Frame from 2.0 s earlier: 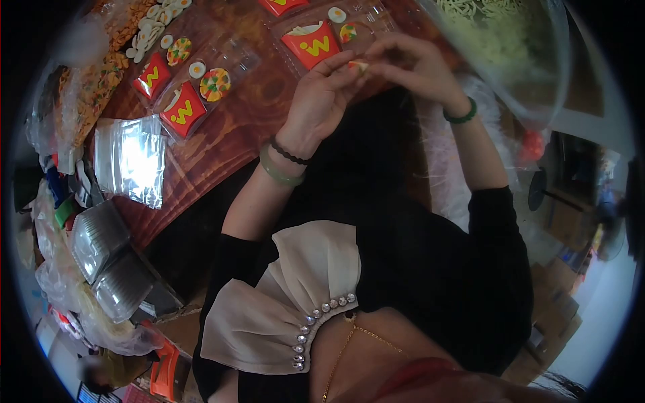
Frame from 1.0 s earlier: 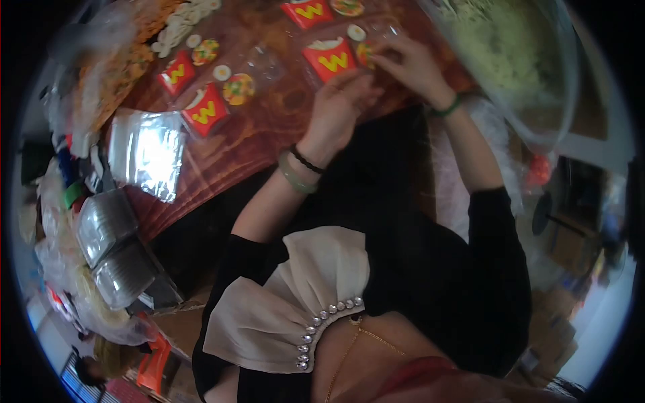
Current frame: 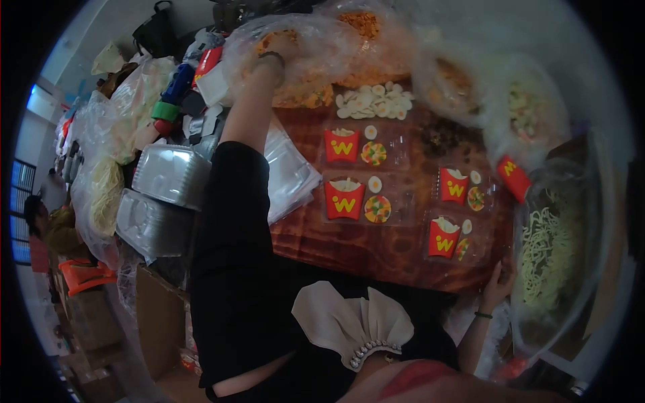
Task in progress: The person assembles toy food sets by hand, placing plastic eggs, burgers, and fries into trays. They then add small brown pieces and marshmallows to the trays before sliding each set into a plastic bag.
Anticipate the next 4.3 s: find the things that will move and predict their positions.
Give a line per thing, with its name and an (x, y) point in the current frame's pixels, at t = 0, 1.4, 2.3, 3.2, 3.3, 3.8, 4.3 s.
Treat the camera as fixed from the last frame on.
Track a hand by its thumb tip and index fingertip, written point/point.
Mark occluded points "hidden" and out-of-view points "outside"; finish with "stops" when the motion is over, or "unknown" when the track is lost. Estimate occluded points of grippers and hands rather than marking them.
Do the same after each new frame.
handful of toy pizza slices: hidden (299, 41) (435, 249) (435, 270) (435, 270) (437, 273) (441, 275)
toy pizza slice: hidden hidden (485, 245) (469, 248) stops
toy pizza slice: hidden hidden hidden (446, 270) (449, 270) (467, 258) (465, 255)
left hand: (293, 46)/(285, 43) (283, 33)/(295, 28) (444, 233)/(458, 236) (445, 255)/(454, 257) (447, 257)/(455, 257) (450, 260)/(458, 259) (451, 261)/(461, 264)
right hand: (499, 264)/(508, 258) (499, 263)/(503, 258) (492, 248)/(490, 241) (467, 262)/(469, 258) (465, 268)/(467, 263) (475, 261)/(478, 256) (472, 257)/(476, 253)

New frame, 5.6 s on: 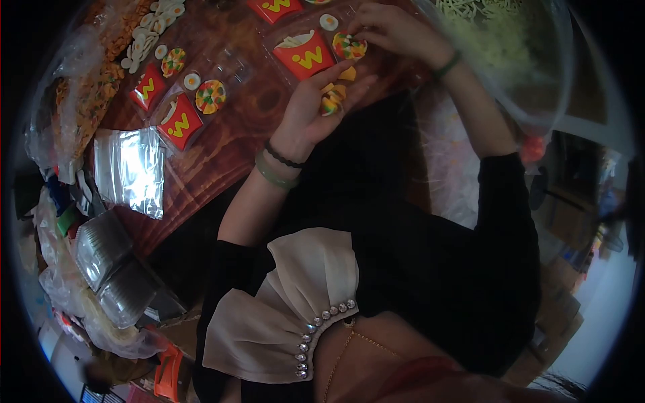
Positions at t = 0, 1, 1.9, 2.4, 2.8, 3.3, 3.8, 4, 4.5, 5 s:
handful of toy pizza slices: (336, 93) (308, 88) hidden hidden hidden hidden hidden hidden hidden hidden
handful of toy burgers: hidden hidden hidden hidden hidden hidden hidden hidden (146, 9) (199, 69)
left hand: (337, 65)/(354, 61) (293, 54)/(308, 56) (57, 86)/(56, 89) unknown
right hand: (360, 42)/(353, 34) (376, 37)/(374, 20) (407, 48)/(407, 40) (403, 49)/(405, 39) (409, 48)/(413, 40) (409, 47)/(414, 44) (405, 46)/(409, 41) (405, 50)/(406, 44) (338, 33)/(336, 12) (210, 86)/(205, 71)

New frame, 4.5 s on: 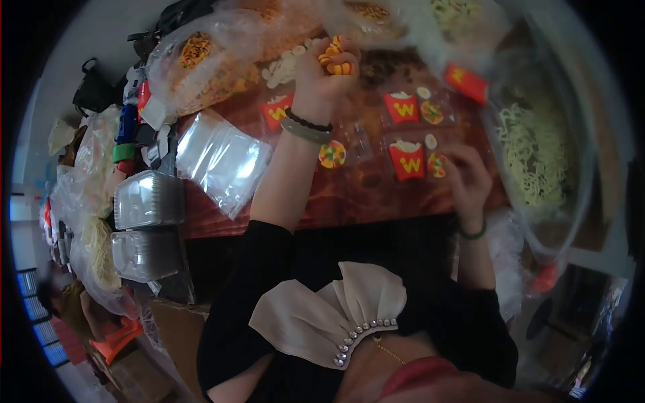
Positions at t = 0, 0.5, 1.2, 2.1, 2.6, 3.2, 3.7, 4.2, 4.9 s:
handful of toy burgers: (336, 58) (347, 134) (316, 148) (331, 165) (331, 171) (381, 152) (404, 145) (401, 143) (411, 147)
mini toy burger: hidden (355, 156) (314, 83) stops
mini toy burger: hidden hidden hidden (354, 131) (336, 123) stops
mini toy burger: hidden hidden hidden hidden hidden (391, 138) (438, 105) (433, 88) hidden
left hand: (325, 36)/(335, 36) (333, 116)/(344, 112) (305, 135)/(319, 125) (323, 149)/(338, 139) (320, 155)/(338, 145) (377, 133)/(392, 127) (402, 125)/(420, 125) (400, 123)/(418, 121) (407, 129)/(425, 123)
right hand: (446, 164)/(452, 151) (360, 155)/(360, 143) (320, 86)/(318, 80) (351, 144)/(346, 134) (343, 119)/(339, 109) (397, 143)/(391, 134) (434, 117)/(433, 109) (434, 95)/(433, 88) (431, 155)/(426, 142)

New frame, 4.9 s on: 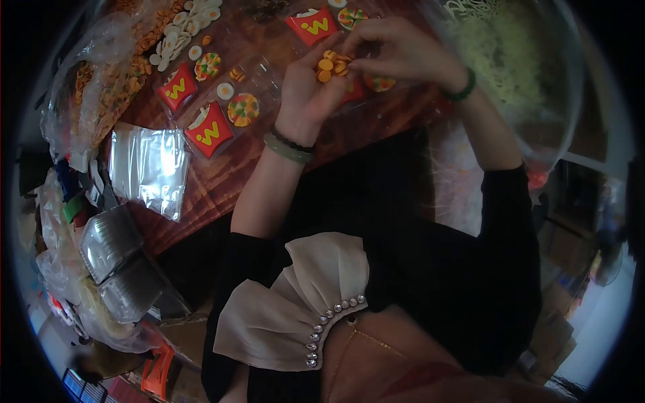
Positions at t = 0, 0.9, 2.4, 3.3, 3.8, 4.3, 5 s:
handful of toy burgers: (332, 66) (352, 85) (343, 103) hidden hidden hidden hidden
mini toy burger: hidden (363, 86) (375, 45) stops
left hand: (319, 47)/(342, 33) (342, 59)/(360, 50) (327, 77)/(349, 70) outside outside unknown
right hand: (356, 68)/(345, 54) (375, 84)/(366, 74) (395, 37)/(391, 28) (437, 62)/(437, 49) (435, 66)/(435, 53) unknown

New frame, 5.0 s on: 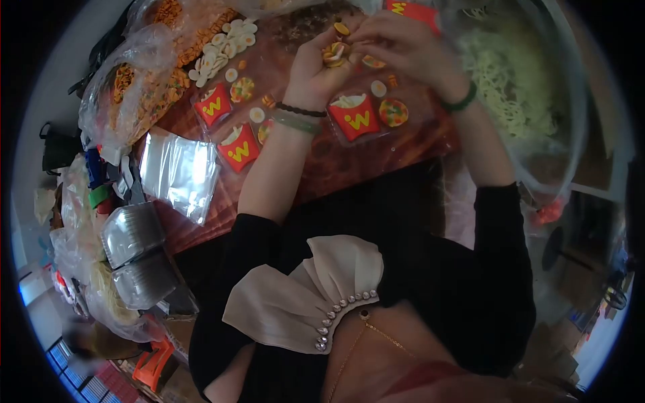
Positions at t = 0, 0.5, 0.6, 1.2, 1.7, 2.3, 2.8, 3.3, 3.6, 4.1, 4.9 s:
handful of toy hot dogs: (336, 53) (347, 86) (349, 89) (358, 99) (366, 130) (338, 142) (266, 137) (250, 142) (251, 145) (271, 161) (256, 163)
mini toy hot dog: (342, 29) (382, 39) (385, 36) (380, 40) hidden hidden hidden hidden hidden hidden hidden
mini toy hot dog: hidden hidden hidden (376, 75) (403, 94) hidden hidden hidden hidden hidden hidden
mini toy hot dog: hidden hidden hidden hidden hidden (344, 121) (250, 88) hidden hidden hidden (278, 112)
mini toy hot dog: hidden hidden hidden hidden hidden hidden hidden hidden hidden (271, 132) (243, 69)
left hand: (325, 29)/(344, 23) (343, 65)/(360, 61) (347, 69)/(362, 65) (362, 71)/(377, 71) (370, 104)/(386, 105) (334, 121)/(352, 114) (253, 119)/(269, 103) (233, 127)/(250, 108) (237, 131)/(248, 108) (262, 148)/(268, 124) (243, 141)/(255, 125)
right hand: (371, 41)/(364, 28) (388, 48)/(389, 46) (389, 36)/(391, 33) (381, 71)/(380, 65) (406, 94)/(407, 90) (351, 117)/(345, 109) (250, 82)/(249, 79) (238, 71)/(238, 66) (242, 125)/(237, 121) (282, 131)/(279, 127) (250, 65)/(250, 59)

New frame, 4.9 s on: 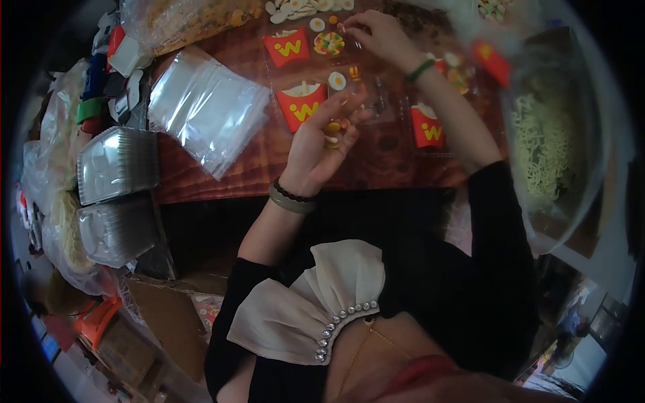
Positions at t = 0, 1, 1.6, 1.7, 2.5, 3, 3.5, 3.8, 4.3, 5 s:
handful of small brown pieces: hidden (396, 23) (410, 13) (413, 7) (395, 73) (389, 136) (415, 172) (414, 178) (366, 167) (358, 161)
small brown piece: hidden hidden hidden hidden hidden hidden hidden (428, 166) (386, 138) (381, 131)
left hand: (335, 102)/(347, 90) outside (404, 4)/(415, 8) outside/(424, 3) (385, 50)/(402, 50) (380, 111)/(403, 115) (411, 146)/(439, 152) (413, 155)/(437, 154) (370, 144)/(381, 131) (368, 146)/(368, 125)
right hand: (350, 28)/(351, 23) (399, 28)/(399, 14) (409, 13)/(405, 5) (411, 13)/(406, 5) (412, 70)/(404, 60) (410, 114)/(402, 105) (496, 194)/(496, 188) (448, 172)/(445, 156) (398, 140)/(396, 130) (398, 128)/(391, 122)

